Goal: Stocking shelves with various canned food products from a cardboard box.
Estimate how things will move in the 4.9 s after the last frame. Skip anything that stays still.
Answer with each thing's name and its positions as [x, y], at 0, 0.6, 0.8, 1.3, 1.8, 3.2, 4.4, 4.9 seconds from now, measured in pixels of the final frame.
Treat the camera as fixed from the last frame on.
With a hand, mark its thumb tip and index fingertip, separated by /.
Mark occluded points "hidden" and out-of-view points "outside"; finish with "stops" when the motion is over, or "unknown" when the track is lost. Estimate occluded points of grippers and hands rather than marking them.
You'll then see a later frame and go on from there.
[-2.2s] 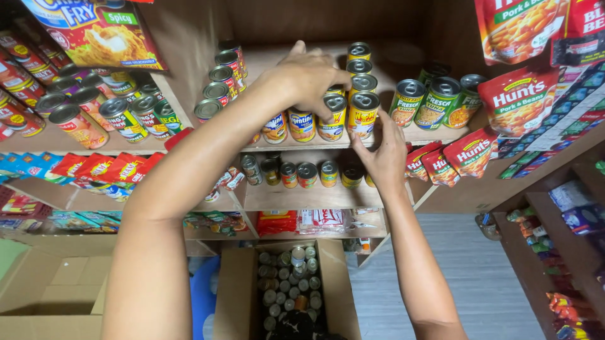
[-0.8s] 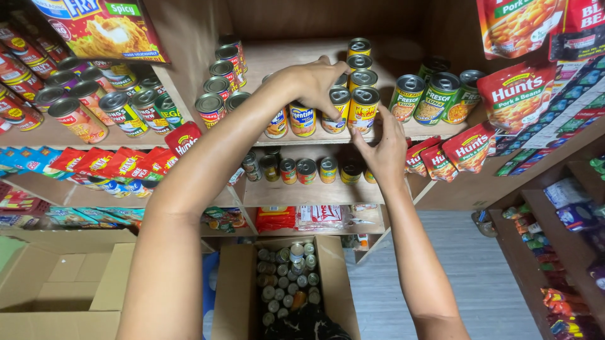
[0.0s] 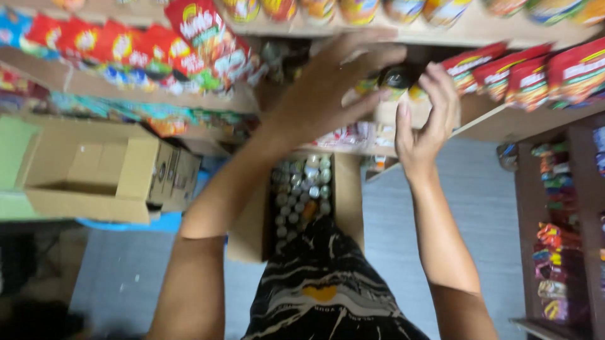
yellow Wow Ulam can: hidden hidden hidden [322, 238] [322, 232] [319, 189] outside outside
left hand: [386, 95]/[394, 47] [283, 203]/[301, 193] [274, 204]/[294, 200] [266, 215]/[265, 214] [269, 227]/[266, 220] [323, 203]/[311, 181] [347, 182]/[336, 162] [337, 181]/[326, 163]
right hand: [400, 98]/[425, 75] [296, 217]/[293, 196] [315, 217]/[317, 204] [324, 243]/[325, 235] [315, 251]/[316, 237] [339, 198]/[346, 171] outside outside

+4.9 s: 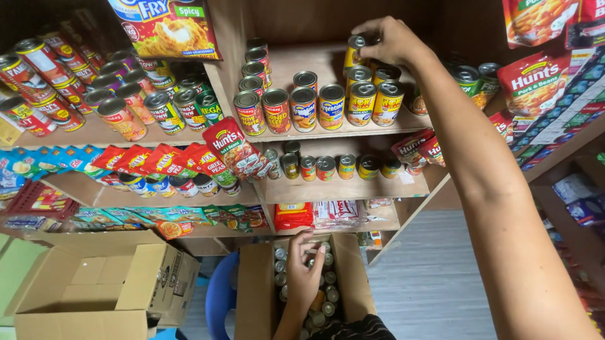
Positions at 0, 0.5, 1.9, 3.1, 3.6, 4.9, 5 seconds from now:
yellow Wow Ulam can: [355, 52] [355, 71] [354, 76] [346, 75] [346, 75] hidden hidden
left hand: [323, 249]/[312, 234] [322, 251]/[312, 236] [321, 255]/[313, 243] [319, 256]/[310, 243] [320, 255]/[311, 242] outside outside
right hand: [361, 57]/[357, 32] [358, 67]/[358, 61] [349, 78]/[356, 67] [352, 92]/[351, 78] [362, 115]/[351, 90] [300, 329]/[297, 319] [299, 323]/[297, 310]

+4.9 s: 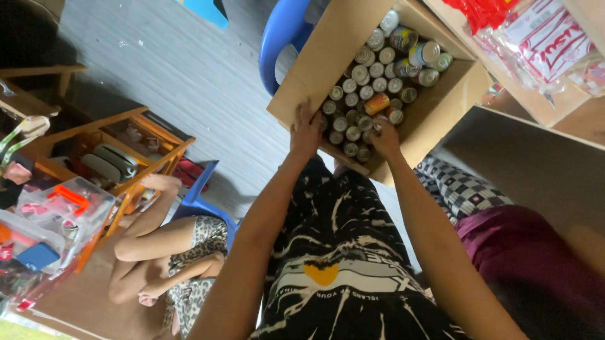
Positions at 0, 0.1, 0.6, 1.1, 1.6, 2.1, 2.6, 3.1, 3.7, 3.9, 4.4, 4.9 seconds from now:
yellow and blue Argentina meat loaf can: [376, 104] [376, 104] [374, 110] [369, 113] [377, 99] [445, 87] [501, 127] [475, 144] [483, 155] [492, 154] outside hidden
left hand: [320, 133]/[321, 113] [321, 137]/[321, 116] [322, 141]/[322, 121] [327, 142]/[325, 124] [357, 109]/[362, 94] [450, 143]/[453, 104] [503, 201]/[533, 159] [535, 214]/[591, 176] [541, 193]/[571, 170] [542, 214]/[586, 181] [604, 224]/outside [567, 198]/outside
right hand: [368, 131]/[372, 120] [370, 123]/[377, 111] [373, 112]/[387, 99] [369, 115]/[376, 110] [399, 116]/[415, 97] [487, 148]/[516, 113] [577, 201]/outside [533, 203]/[557, 158] [553, 220]/[582, 181] [539, 227]/outside outside unknown

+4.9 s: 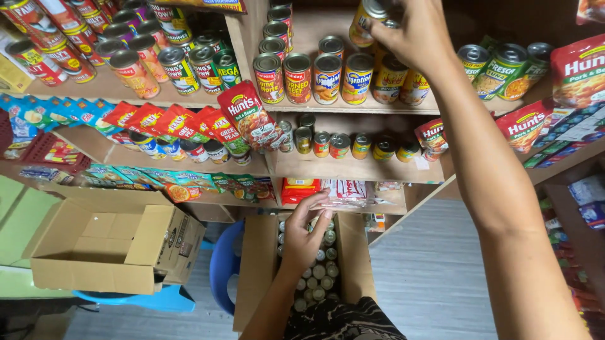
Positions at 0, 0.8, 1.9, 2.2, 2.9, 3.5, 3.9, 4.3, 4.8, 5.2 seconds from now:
yellow and blue Argentina meat loaf can: [369, 21] [353, 51] [353, 40] [353, 40] hidden hidden hidden hidden hidden hidden
open cardboard box of cans: [304, 269] [304, 269] [304, 269] [304, 269] [304, 269] [304, 269] [304, 269] [304, 269] [290, 269] [299, 269]
blue plastic chair: [224, 267] [224, 267] [224, 267] [224, 267] [224, 267] [224, 267] [224, 267] [210, 250] [202, 262] [205, 270]
left hand: [329, 213]/[326, 196] [326, 209]/[323, 193] [324, 79]/[314, 43] [326, 77]/[313, 43] [330, 104]/[322, 48] [291, 238]/[287, 221] [240, 284]/[222, 266] [213, 256]/[194, 247] [210, 262]/[205, 256] [208, 274]/[204, 269]
right hand: [377, 23]/outside [353, 53]/[350, 41] [356, 74]/[356, 59] [356, 68]/[358, 60] [346, 98]/[354, 69] [337, 245]/[335, 236] [339, 298]/[349, 291] [354, 339]/outside outside [335, 338]/[326, 336]

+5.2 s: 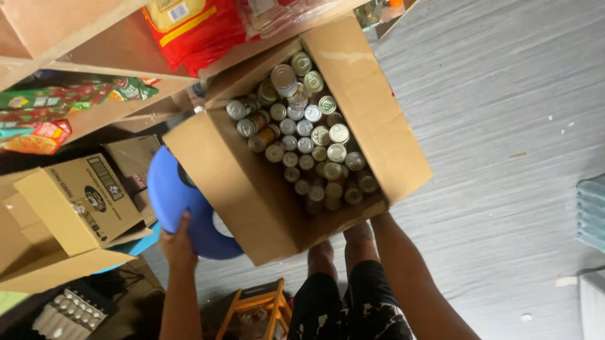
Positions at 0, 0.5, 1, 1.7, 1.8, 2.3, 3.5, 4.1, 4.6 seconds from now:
light blue and yellow can: [285, 80] [285, 80] [285, 80] [285, 80] [285, 80] [285, 80] [347, 70] [335, 87] [413, 87]
open cardboard box of cans: [301, 144] [336, 129] [345, 133] [394, 130] [392, 131] [383, 105] [437, 65] [405, 80] [405, 80]
blue plastic chair: [182, 208] [234, 232] [242, 234] [297, 236] [297, 236] [311, 221] [444, 192] [435, 211] [422, 196]
left hand: [187, 212]/[181, 207] [228, 234]/[223, 229] [226, 182]/[205, 165] [288, 110]/[281, 96] [288, 110]/[282, 94] [289, 99]/[284, 87] [348, 98]/[353, 78] [341, 110]/[347, 92] [396, 110]/[406, 62]
right hand: [390, 179]/[377, 176] [403, 190]/[386, 181] [410, 194]/[391, 181] [434, 177]/[443, 165] [442, 196]/[436, 184] [392, 200]/[380, 192] [466, 170]/[494, 167] [459, 180]/[482, 180] [402, 140]/[442, 112]

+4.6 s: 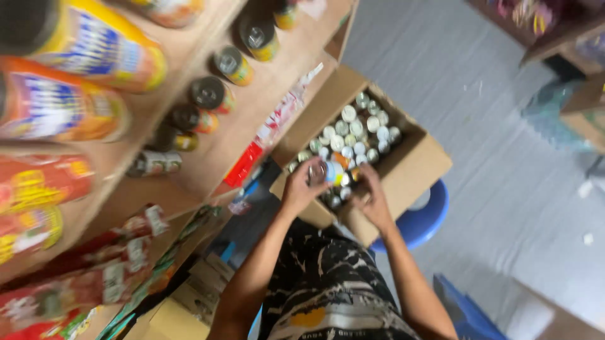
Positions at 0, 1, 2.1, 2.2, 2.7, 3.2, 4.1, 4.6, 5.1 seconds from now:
light blue and yellow can: [326, 173] [218, 299] [163, 269] [163, 273] [182, 271] [165, 278] [185, 277] [185, 288] hidden
left hand: [330, 185]/[320, 159] [245, 282]/[215, 262] [179, 263]/[156, 257] [178, 263]/[157, 258] [186, 249]/[171, 249] [188, 264]/[158, 251] [201, 266]/[180, 254] [207, 268]/[187, 257] [222, 286]/[197, 279]
right hand: [350, 196]/[361, 169] [246, 288]/[233, 243] [191, 246]/[184, 223] [189, 249]/[181, 228] [193, 253]/[194, 231] [195, 254]/[194, 233] [196, 242]/[195, 229] [201, 262]/[193, 253] [267, 246]/[264, 243]

